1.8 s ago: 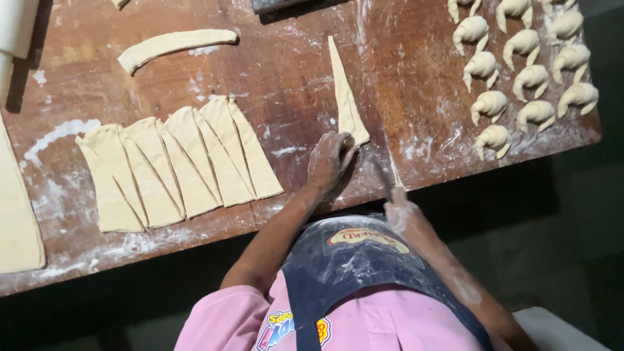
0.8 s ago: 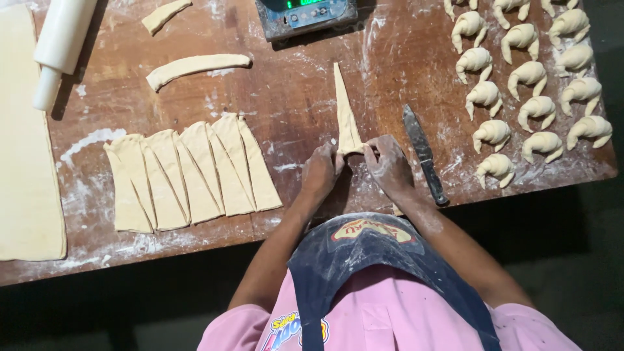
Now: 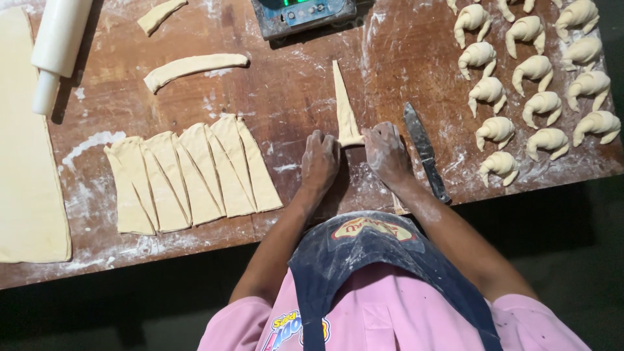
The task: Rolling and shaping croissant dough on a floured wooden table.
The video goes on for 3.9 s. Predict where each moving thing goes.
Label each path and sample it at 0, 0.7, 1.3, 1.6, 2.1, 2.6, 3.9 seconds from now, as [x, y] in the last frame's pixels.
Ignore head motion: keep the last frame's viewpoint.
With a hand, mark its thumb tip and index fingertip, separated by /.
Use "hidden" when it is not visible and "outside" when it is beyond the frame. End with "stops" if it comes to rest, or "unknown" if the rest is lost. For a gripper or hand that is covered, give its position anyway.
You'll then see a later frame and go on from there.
croissant dough triangle: [347, 119] [344, 114] [343, 114] [346, 137] [346, 123] [346, 114] [338, 78]
left hand: [337, 142]/[331, 140] [328, 138]/[327, 129] [338, 144]/[332, 120] [336, 173]/[333, 149] [360, 145]/[324, 105] [362, 146]/[327, 111] [355, 111]/[318, 74]
right hand: [367, 141]/[364, 131] [364, 132]/[362, 119] [359, 138]/[354, 112] [372, 166]/[361, 143] [348, 149]/[362, 102] [354, 138]/[365, 105] [362, 108]/[363, 69]

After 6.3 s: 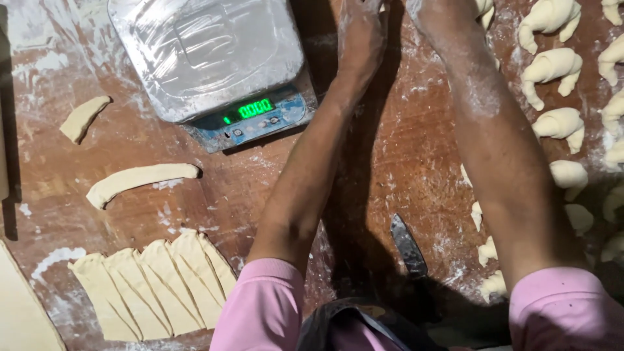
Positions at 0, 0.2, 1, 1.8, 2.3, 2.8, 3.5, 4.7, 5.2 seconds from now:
croissant dough triangle: [109, 310] [109, 310] [109, 310] [109, 310] [112, 276] [71, 318] outside [185, 12] [191, 16]
left hand: [373, 12]/outside [370, 20]/[375, 1] [171, 250]/[164, 239] [227, 252]/[223, 238] [125, 283]/[126, 284] [66, 318]/[59, 318] outside [111, 9]/outside [79, 72]/[90, 82]

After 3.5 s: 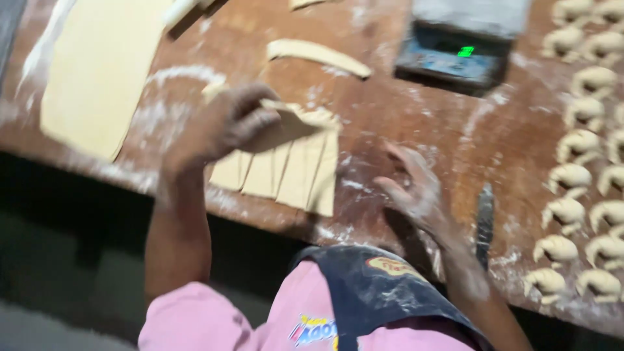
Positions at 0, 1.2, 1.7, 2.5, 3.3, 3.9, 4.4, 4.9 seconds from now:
black-handled knife: [484, 228] [484, 228] [484, 228] [464, 192] [472, 180] [468, 186] [411, 215] [403, 207]
croissant dough triangle: [278, 122] outside outside outside [456, 21] [405, 141] [409, 151] [408, 157]
left hand: [274, 116]/[277, 109] outside outside outside [433, 12]/outside [378, 161]/[379, 156] [386, 188]/[386, 173] [391, 194]/[389, 186]
right hand: [376, 184]/[390, 148] outside [505, 135]/[505, 134] [454, 215]/[459, 210] [444, 198]/[448, 199] [438, 201]/[441, 203] [389, 240]/[395, 241] [381, 240]/[387, 237]

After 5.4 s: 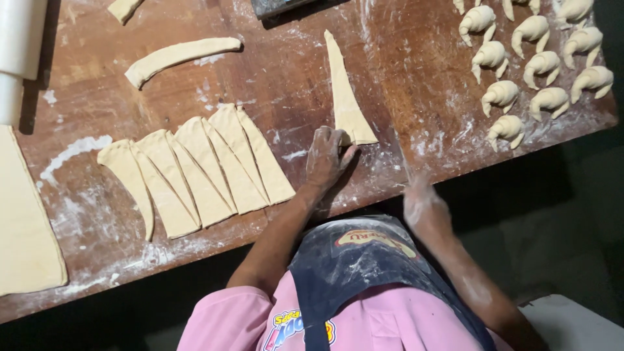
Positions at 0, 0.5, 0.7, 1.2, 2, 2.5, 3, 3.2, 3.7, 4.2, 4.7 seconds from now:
black-handled knife: [407, 171] [432, 135] stops
croissant dough triangle: [347, 103] [350, 102] [350, 101] [346, 97] [347, 92] [349, 94] [351, 118] [351, 118] [348, 114] [344, 104] [340, 92]
left hand: [354, 147]/[342, 136] [354, 143]/[342, 123] [350, 139]/[340, 132] [342, 140]/[339, 130] [332, 130]/[332, 118] [343, 139]/[333, 114] [332, 154]/[334, 132] [357, 157]/[333, 128] [363, 163]/[327, 126] [360, 148]/[317, 111] [359, 139]/[314, 103]
right hand: [405, 190]/[411, 181] [372, 149]/[374, 126] [369, 140]/[372, 129] [373, 131]/[370, 122] [371, 120]/[372, 108] [368, 139]/[365, 114] [378, 138]/[372, 123] [364, 149]/[372, 119] [359, 152]/[374, 114] [354, 134]/[372, 92] [353, 119]/[368, 80]

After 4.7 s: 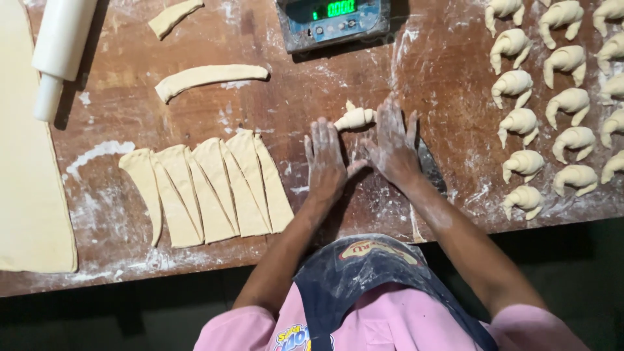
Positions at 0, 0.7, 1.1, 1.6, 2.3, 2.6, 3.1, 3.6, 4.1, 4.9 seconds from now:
croissant dough triangle: [355, 118] [351, 97] [358, 92] [424, 36] outside stops
croissant dough triangle: [274, 195] [274, 195] [274, 195] [274, 195] [274, 195] [274, 195] [274, 195] [274, 176] [289, 139] [321, 107]
left hand: [367, 163]/[328, 124] [352, 121]/[318, 94] [346, 108]/[337, 90] [411, 55]/[404, 42] [433, 27]/[420, 12] [363, 128]/[358, 105] [251, 160]/[248, 153] [296, 206]/[293, 200] [288, 186]/[281, 176] [318, 80]/[326, 80]
right hand: [364, 143]/[384, 108] [364, 109]/[378, 77] [362, 106]/[365, 75] [422, 56]/[427, 33] [447, 10]/outside [451, 102]/[464, 80] [408, 164]/[413, 153] [338, 211]/[331, 185] [329, 134]/[323, 125] [371, 112]/[355, 112]

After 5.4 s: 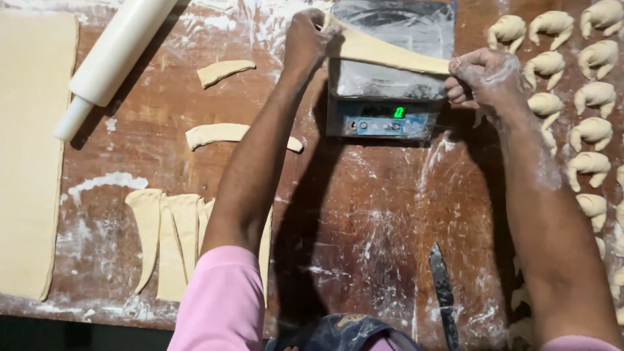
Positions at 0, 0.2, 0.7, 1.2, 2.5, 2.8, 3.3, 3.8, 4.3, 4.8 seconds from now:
black-handled knife: [444, 294] [444, 294] [444, 294] [417, 240] [276, 244] [276, 244] [276, 244] [276, 244] [276, 244] [313, 323]
croissant dough triangle: [378, 51] [360, 53] [360, 53] [360, 53] [360, 53] [360, 53] [369, 40] [364, 53] [379, 62] [389, 100]
short dough scrap: [224, 71] [224, 71] [242, 70] [331, 163] [338, 195] stops
small cut bit of dough: hidden hidden hidden hidden [361, 141] [372, 41] [380, 42] [366, 52] [380, 58] [385, 83]
left hand: [335, 30]/[330, 28] [246, 48]/[243, 37] [236, 83]/[228, 79] [323, 167]/[319, 164] [369, 147]/[359, 118] [362, 42]/[365, 41] [344, 54]/[362, 29] [337, 40]/[344, 18] [352, 47]/[326, 26] [361, 71]/[357, 65]
right hand: [456, 68]/[456, 67] [466, 112]/[466, 116] [444, 317]/[472, 300] [397, 271]/[403, 269] [363, 143]/[368, 128] [387, 54]/[384, 43] [406, 60]/[392, 37] [396, 82]/[387, 53] [280, 272]/[282, 237] [324, 298]/[326, 284]

